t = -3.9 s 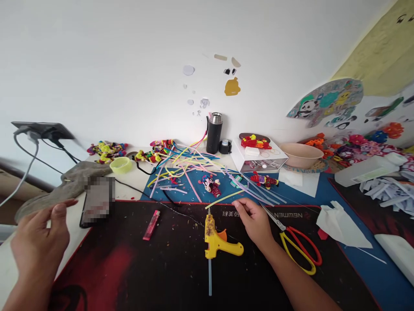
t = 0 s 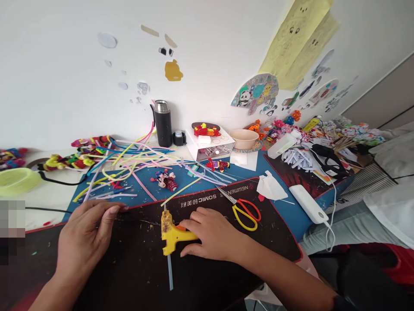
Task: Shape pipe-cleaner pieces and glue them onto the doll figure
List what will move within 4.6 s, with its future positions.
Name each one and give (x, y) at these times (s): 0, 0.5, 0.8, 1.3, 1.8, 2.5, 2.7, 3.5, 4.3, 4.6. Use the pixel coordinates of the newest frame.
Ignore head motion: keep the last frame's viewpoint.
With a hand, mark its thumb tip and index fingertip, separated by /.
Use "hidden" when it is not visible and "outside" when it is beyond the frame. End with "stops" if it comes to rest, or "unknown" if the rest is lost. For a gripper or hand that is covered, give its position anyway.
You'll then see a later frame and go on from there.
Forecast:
yellow hot glue gun: (171, 234) (175, 227) (195, 207) (208, 200) (203, 210) (202, 215) (201, 220) (200, 219) (196, 221) (197, 222)
short yellow-green pipe cleaner: (180, 191) (180, 191) (180, 191) (180, 191) (180, 191) (183, 200) (187, 199) (186, 204) (176, 215) (176, 215)
left hand: (115, 207)/(123, 207) (120, 206)/(127, 208) (148, 216)/(150, 221) (175, 250)/(174, 255) (167, 246)/(173, 250) (160, 214)/(158, 222) (163, 214)/(162, 222) (163, 223)/(163, 226) (157, 228)/(159, 223) (165, 222)/(163, 229)
right hand: (175, 260)/(179, 226) (180, 242)/(179, 229) (195, 219)/(193, 223) (209, 204)/(204, 216) (194, 219)/(191, 230) (196, 224)/(193, 235) (196, 228)/(193, 240) (192, 229)/(191, 240) (186, 231)/(191, 247) (188, 230)/(190, 243)

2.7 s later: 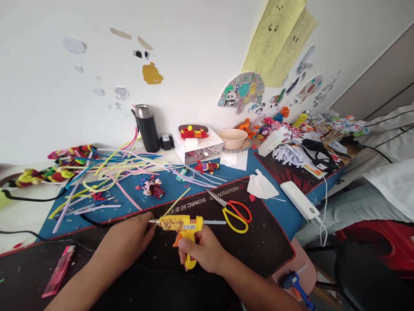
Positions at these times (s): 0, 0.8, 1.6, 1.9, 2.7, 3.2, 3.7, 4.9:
yellow hot glue gun: (186, 227) (186, 226) (183, 228) (184, 229) (183, 230) (180, 232) (183, 229) (178, 213)
short yellow-green pipe cleaner: (172, 206) (171, 212) (158, 225) (160, 224) (144, 187) (135, 166) stops
left hand: (149, 224)/(148, 232) (148, 233)/(150, 236) (141, 240)/(144, 233) (150, 232)/(149, 239) unknown
right hand: (177, 238)/(179, 250) (174, 239)/(177, 250) (169, 241)/(178, 257) (171, 240)/(176, 253) (171, 242)/(175, 254) (169, 244)/(175, 257) (168, 243)/(173, 254) (173, 230)/(179, 241)

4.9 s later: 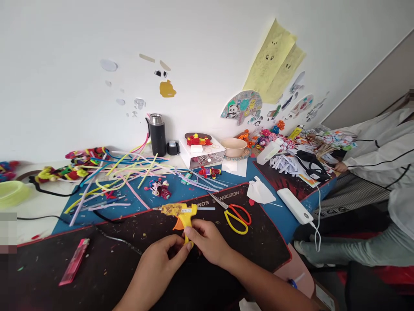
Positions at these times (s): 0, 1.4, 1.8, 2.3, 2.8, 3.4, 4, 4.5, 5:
yellow hot glue gun: (184, 213) (188, 240) stops
pipe-cleaner doll with maroon dress and blue-pink headdress: (160, 188) (160, 188) (159, 188) (152, 180) (138, 181) (136, 185) (140, 187) (142, 187) (146, 187)
left hand: (190, 239)/(187, 255) (134, 197)/(135, 200) (134, 197)/(135, 201) (135, 190)/(136, 199) (143, 193)/(146, 195) (145, 194)/(143, 200) (145, 196)/(146, 204) (145, 199)/(147, 206) (150, 200)/(147, 206)
right hand: (183, 226)/(186, 238) (166, 197)/(173, 192) (160, 197)/(168, 195) (157, 189)/(164, 189) (141, 191)/(151, 192) (148, 193)/(154, 194) (148, 198)/(149, 196) (149, 199)/(151, 195) (146, 199)/(153, 196)

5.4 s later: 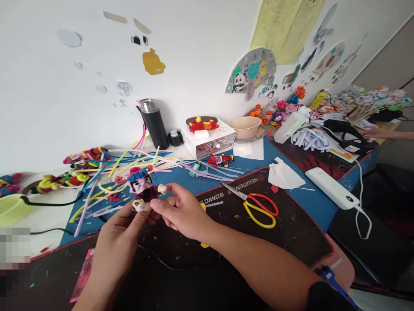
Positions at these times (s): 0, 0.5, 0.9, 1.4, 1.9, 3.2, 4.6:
right hand: (143, 203)/(157, 196) (144, 204)/(154, 196) (142, 205)/(154, 197) (145, 198)/(159, 198) (148, 196)/(158, 197) (148, 192)/(158, 196) (148, 198)/(150, 194)

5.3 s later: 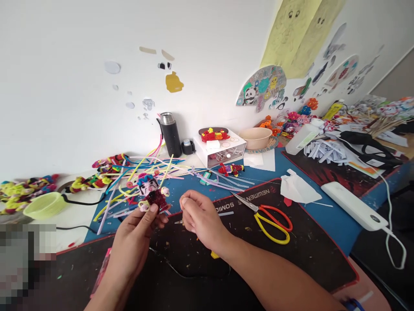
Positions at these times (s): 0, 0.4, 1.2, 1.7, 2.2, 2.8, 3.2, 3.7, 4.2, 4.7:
pipe-cleaner doll with maroon dress and blue-pink headdress: (152, 194) (153, 193) (153, 194) (150, 193) (151, 193) (154, 194) (157, 195) (166, 195) (167, 199) (158, 199)
left hand: (159, 204)/(160, 211) (160, 204)/(162, 211) (160, 203)/(163, 210) (161, 203)/(159, 207) (163, 204)/(159, 204) (163, 203)/(157, 203) (166, 206)/(157, 205) (170, 209)/(162, 202) (161, 202)/(162, 201) (156, 202)/(157, 202)
right hand: (177, 199)/(182, 207) (175, 194)/(188, 213) (167, 204)/(173, 222) (163, 207)/(169, 211) (164, 205)/(169, 210) (164, 204)/(171, 207) (162, 205)/(171, 206) (162, 206)/(171, 206) (158, 213)/(167, 210) (160, 220)/(163, 213)

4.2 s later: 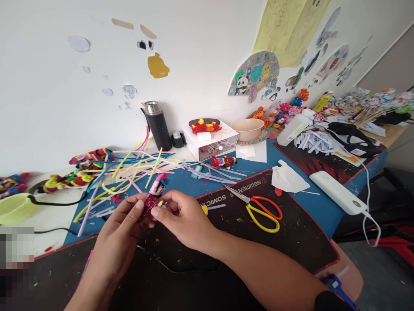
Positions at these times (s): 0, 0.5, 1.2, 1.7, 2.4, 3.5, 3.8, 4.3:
pipe-cleaner doll with maroon dress and blue-pink headdress: (154, 195) (143, 196) (122, 196) (122, 196) (136, 195) (148, 193) (148, 193) (132, 194)
left hand: (146, 199)/(149, 198) (140, 200)/(143, 199) (117, 193)/(127, 192) (117, 196)/(128, 192) (131, 198)/(135, 194) (145, 203)/(144, 201) (144, 202)/(144, 200) (129, 197)/(136, 190)
right hand: (142, 211)/(154, 207) (146, 218)/(150, 210) (150, 211)/(151, 213) (149, 212)/(150, 213) (150, 210)/(151, 211) (146, 211)/(148, 214) (145, 212)/(147, 216) (144, 218)/(144, 220)

